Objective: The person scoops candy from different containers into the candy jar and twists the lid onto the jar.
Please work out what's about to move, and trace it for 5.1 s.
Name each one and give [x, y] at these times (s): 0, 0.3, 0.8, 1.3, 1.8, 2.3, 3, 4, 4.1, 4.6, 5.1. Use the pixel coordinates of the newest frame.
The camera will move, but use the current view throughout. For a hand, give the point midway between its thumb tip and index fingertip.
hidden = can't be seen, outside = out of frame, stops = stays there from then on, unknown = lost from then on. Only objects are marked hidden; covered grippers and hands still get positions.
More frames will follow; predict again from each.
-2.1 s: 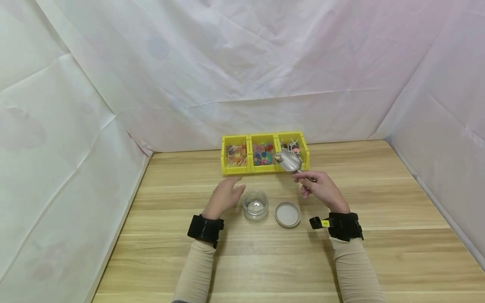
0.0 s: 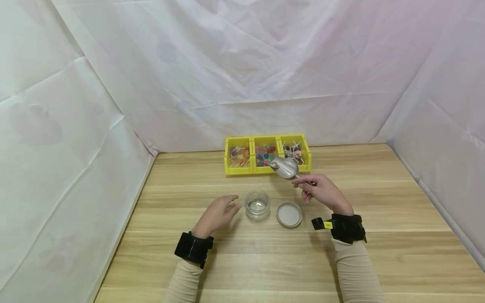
metal candy scoop: [288, 170] [286, 171] [284, 175] [282, 177] [280, 181] [280, 183] [277, 187] [275, 195] stops
brown wrapped lollipop: [273, 164] [270, 166] [269, 171] [266, 175] [264, 178] [263, 180] [261, 186] [259, 196] stops
left hand: [239, 203] [240, 204] [243, 207] [246, 207] [248, 207] [250, 207] [252, 207] stops
right hand: [296, 186] [296, 188] [296, 190] [294, 192] [295, 195] [294, 197] [293, 201] [294, 208] stops

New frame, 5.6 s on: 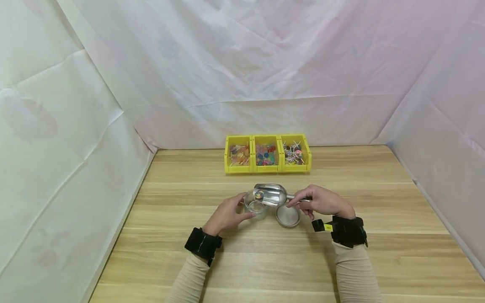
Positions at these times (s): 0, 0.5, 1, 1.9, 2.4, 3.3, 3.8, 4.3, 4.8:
brown wrapped lollipop: [258, 195] [257, 198] [252, 207] stops
left hand: [253, 205] [253, 205] [253, 205] [253, 204] [253, 205] [251, 205] [248, 205] [246, 204] [242, 202]

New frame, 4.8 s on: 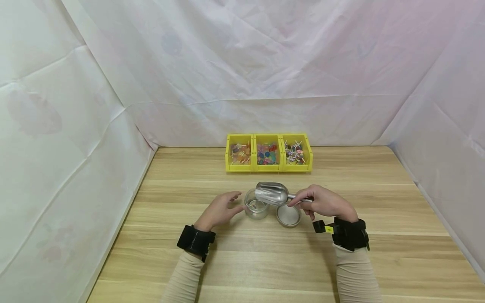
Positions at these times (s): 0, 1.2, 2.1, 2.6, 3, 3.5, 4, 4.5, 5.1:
metal candy scoop: [277, 194] [276, 194] [278, 190] [277, 189] [278, 189] [279, 187] stops
left hand: [243, 201] [239, 200] [238, 198] [238, 198] [238, 198] [238, 198] [240, 190] [241, 180] [243, 175]

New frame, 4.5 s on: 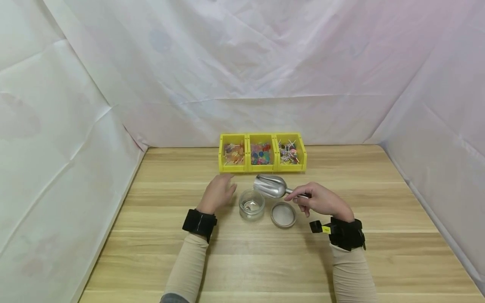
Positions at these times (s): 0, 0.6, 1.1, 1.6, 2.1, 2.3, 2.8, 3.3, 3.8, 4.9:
metal candy scoop: [275, 188] [275, 186] [274, 185] [274, 185] [274, 183] [276, 178] [276, 177] [276, 176] [276, 172] [271, 159]
right hand: [290, 202] [290, 200] [289, 200] [289, 200] [289, 199] [289, 196] [289, 192] [288, 192] [286, 190] [276, 171]

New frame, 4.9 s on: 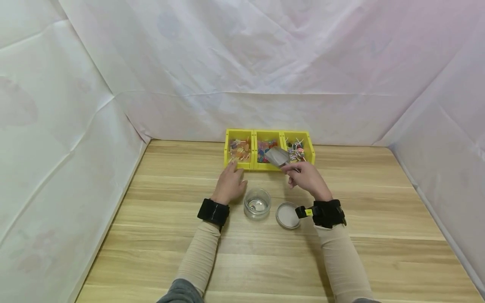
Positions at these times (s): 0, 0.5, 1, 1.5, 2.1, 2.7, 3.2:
metal candy scoop: [280, 158] [276, 158] [274, 158] [272, 157] stops
right hand: [285, 171] [279, 168] [278, 166] [276, 165] stops

